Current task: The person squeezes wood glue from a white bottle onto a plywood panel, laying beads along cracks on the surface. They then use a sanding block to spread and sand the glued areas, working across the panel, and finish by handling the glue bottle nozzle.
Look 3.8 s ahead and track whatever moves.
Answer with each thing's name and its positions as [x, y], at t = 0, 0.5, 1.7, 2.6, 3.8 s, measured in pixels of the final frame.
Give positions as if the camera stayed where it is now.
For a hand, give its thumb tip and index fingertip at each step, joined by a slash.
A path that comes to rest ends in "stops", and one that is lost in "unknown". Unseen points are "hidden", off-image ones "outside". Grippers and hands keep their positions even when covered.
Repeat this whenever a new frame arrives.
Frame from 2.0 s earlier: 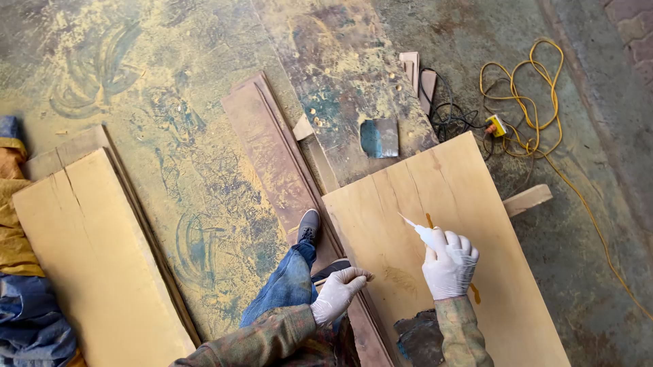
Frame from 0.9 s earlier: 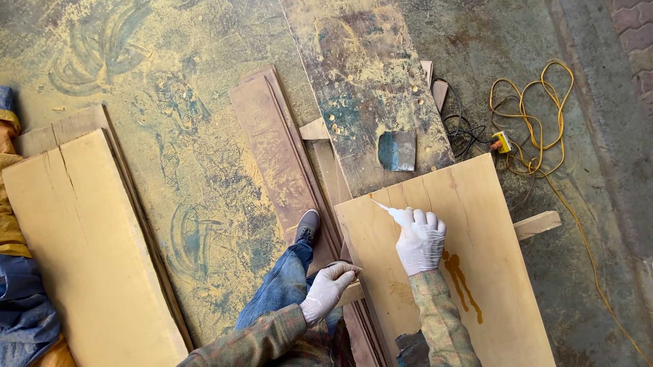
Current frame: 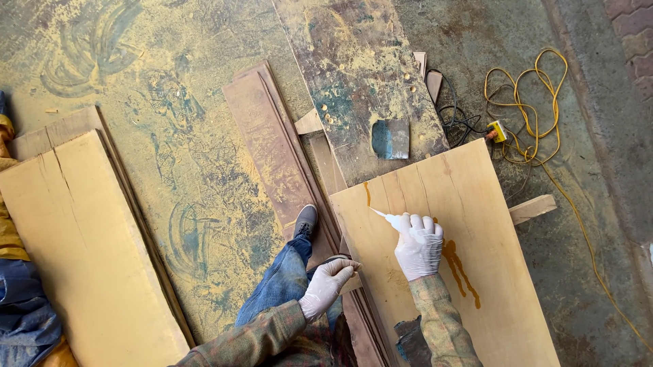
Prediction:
white glue bottle: [397, 222] [397, 228] [398, 217] [393, 205] [474, 365]
left hand: [352, 270]/[359, 267] [354, 268]/[359, 267] [352, 266]/[359, 265] [351, 267]/[358, 267] [388, 331]/[393, 314]
right hand: [403, 229]/[404, 216] [403, 235]/[404, 223] [403, 225]/[406, 215] [398, 211]/[399, 205] [460, 359]/[480, 360]

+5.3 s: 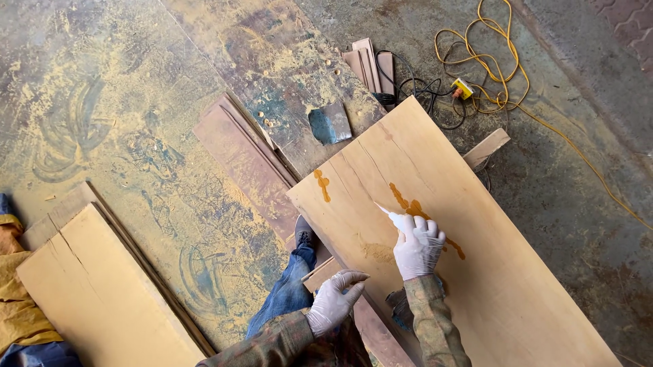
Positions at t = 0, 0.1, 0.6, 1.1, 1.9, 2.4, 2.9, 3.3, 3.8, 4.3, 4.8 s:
white glue bottle: [400, 221] [399, 221] [401, 223] [409, 234] [420, 250] [426, 257] [420, 248] [423, 254] [475, 302] [371, 273] [346, 280]
gray metal scraper with blue flecks: [401, 310] [401, 310] [401, 310] [401, 310] [401, 310] [401, 310] [401, 310] [401, 310] [401, 310] [416, 297] [421, 294]
left hand: [362, 285]/[365, 279] [362, 284]/[365, 277] [362, 282]/[365, 276] [366, 286]/[369, 280] [371, 294]/[374, 287] [374, 296]/[377, 290] [372, 297]/[375, 291] [374, 299]/[377, 293] [403, 312]/[406, 286] [383, 284]/[380, 263] [355, 286]/[355, 268]
right hand: [401, 230]/[402, 219] [401, 230]/[402, 219] [405, 233]/[405, 222] [411, 241]/[411, 233] [423, 260]/[423, 249] [427, 264]/[429, 256] [420, 258]/[424, 248] [424, 263]/[428, 252] [462, 302]/[481, 297] [406, 311]/[435, 289] [411, 313]/[426, 294]

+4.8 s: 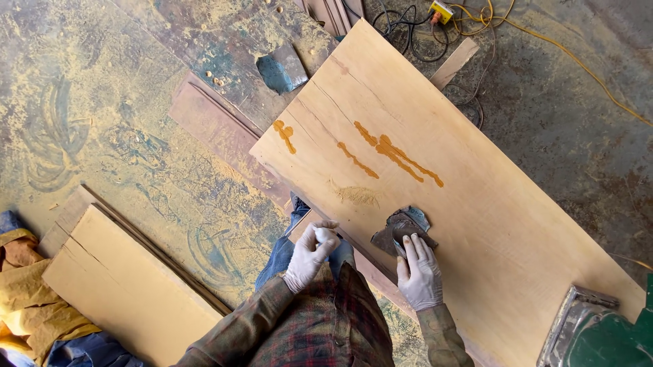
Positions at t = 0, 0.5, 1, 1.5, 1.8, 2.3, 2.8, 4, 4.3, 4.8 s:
white glue bottle: [324, 236] [401, 255] [297, 227] [289, 221] [287, 217] [289, 215] [324, 231] [504, 249] hidden hidden
gray metal scraper with blue flecks: [402, 238] [479, 236] [368, 202] [354, 170] [330, 203] [342, 178] [388, 166] [386, 175] [435, 174] [246, 178]
dark scraper with teal edge: [416, 218] [416, 218] [416, 218] [416, 218] [416, 218] [416, 218] [416, 218] [408, 263] [408, 263] [192, 244]
left hand: [333, 241]/[332, 224] [406, 268]/[410, 235] [314, 235]/[312, 219] [306, 230]/[304, 216] [306, 228]/[302, 211] [308, 227]/[305, 210] [337, 244]/[334, 223] [418, 270]/[414, 230] [417, 259]/[419, 239] [281, 223]/[284, 216]
right hand: [397, 259]/[408, 237] [491, 252]/[501, 248] [390, 213]/[383, 201] [371, 180]/[366, 169] [348, 200]/[340, 197] [357, 181]/[354, 177] [400, 171]/[397, 165] [397, 173]/[398, 165] [457, 175]/[464, 165] [296, 169]/[290, 144]

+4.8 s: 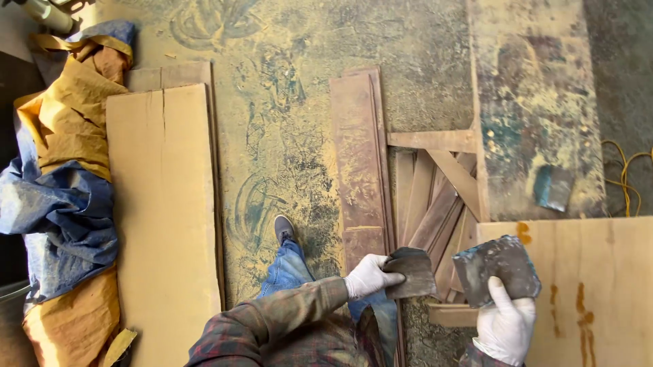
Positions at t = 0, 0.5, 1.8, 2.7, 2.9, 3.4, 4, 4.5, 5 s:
gray metal scraper with blue flecks: [496, 270] [318, 155] [211, 66] [179, 81] [202, 53] [173, 81] [173, 80] [213, 44] [350, 37]
dark scraper with teal edge: [410, 272] [234, 184] [167, 116] [166, 102] [170, 109] [169, 99] [169, 91] [183, 99] [282, 76]
left hand: [402, 278]/[405, 273] [229, 187]/[228, 181] [165, 113]/[160, 113] [164, 105]/[153, 98] [165, 109]/[160, 104] [162, 102]/[156, 92] [158, 89]/[158, 86] [174, 92]/[174, 93] [276, 68]/[281, 64]
right hand: [503, 283]/[518, 264] [320, 153]/[316, 142] [217, 69]/[214, 60] [185, 75]/[174, 80] [201, 51]/[201, 50] [172, 78]/[172, 76] [170, 78]/[170, 81] [209, 39]/[211, 40] [351, 31]/[356, 24]

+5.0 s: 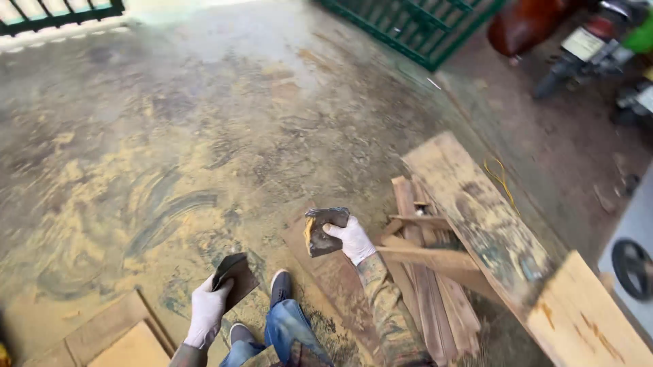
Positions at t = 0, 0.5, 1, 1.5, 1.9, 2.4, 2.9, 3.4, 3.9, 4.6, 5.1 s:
gray metal scraper with blue flecks: [325, 230] [494, 338] [556, 339] [565, 310] [557, 304] [543, 308] [562, 318] [554, 316] [558, 300] [505, 278] [499, 278]
dark scraper with teal edge: [235, 279] [343, 281] [430, 287] [498, 254] [509, 254] [511, 257] [509, 256] [507, 259] [498, 259] [470, 268] [458, 279]
left hand: [230, 281]/[231, 271] [343, 278]/[345, 271] [431, 285]/[428, 280] [498, 250]/[495, 247] [510, 252]/[506, 248] [511, 255]/[507, 250] [510, 254]/[505, 247] [508, 258]/[503, 250] [499, 259]/[494, 251] [470, 267]/[465, 263] [457, 277]/[451, 270]
right hand: [325, 226]/[321, 216] [496, 338]/[493, 329] [559, 338]/[558, 336] [571, 319]/[570, 314] [562, 320]/[566, 302] [540, 316]/[540, 300] [554, 327]/[560, 309] [547, 326]/[552, 309] [547, 304]/[555, 291] [502, 289]/[505, 270] [498, 290]/[499, 268]

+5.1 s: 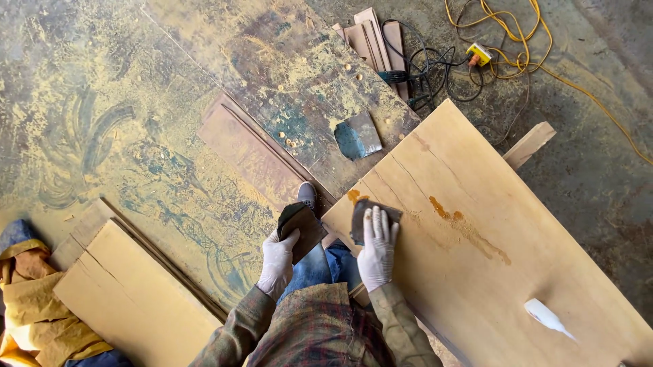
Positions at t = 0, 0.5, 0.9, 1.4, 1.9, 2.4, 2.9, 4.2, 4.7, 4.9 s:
gray metal scraper with blue flecks: [373, 221] [381, 214] [393, 222] [394, 219] [382, 205] [372, 228] [369, 217] [366, 213] [370, 202] [371, 196]
dark scraper with teal edge: [302, 229] [297, 220] [294, 221] [294, 221] [292, 219] [297, 219] stops
left hand: [297, 229]/[296, 218] [292, 221]/[293, 212] [289, 219]/[289, 209] [289, 220]/[289, 211] [286, 219]/[287, 208] [290, 218]/[291, 209] [293, 217]/[294, 208] stops
right hand: [371, 238]/[371, 210] [373, 230]/[385, 212] [384, 233]/[393, 218] [387, 231]/[397, 215] [380, 219]/[384, 198] [373, 239]/[369, 214] [367, 229]/[364, 206] [367, 227]/[360, 203] [365, 216]/[362, 194] [366, 215]/[361, 192]

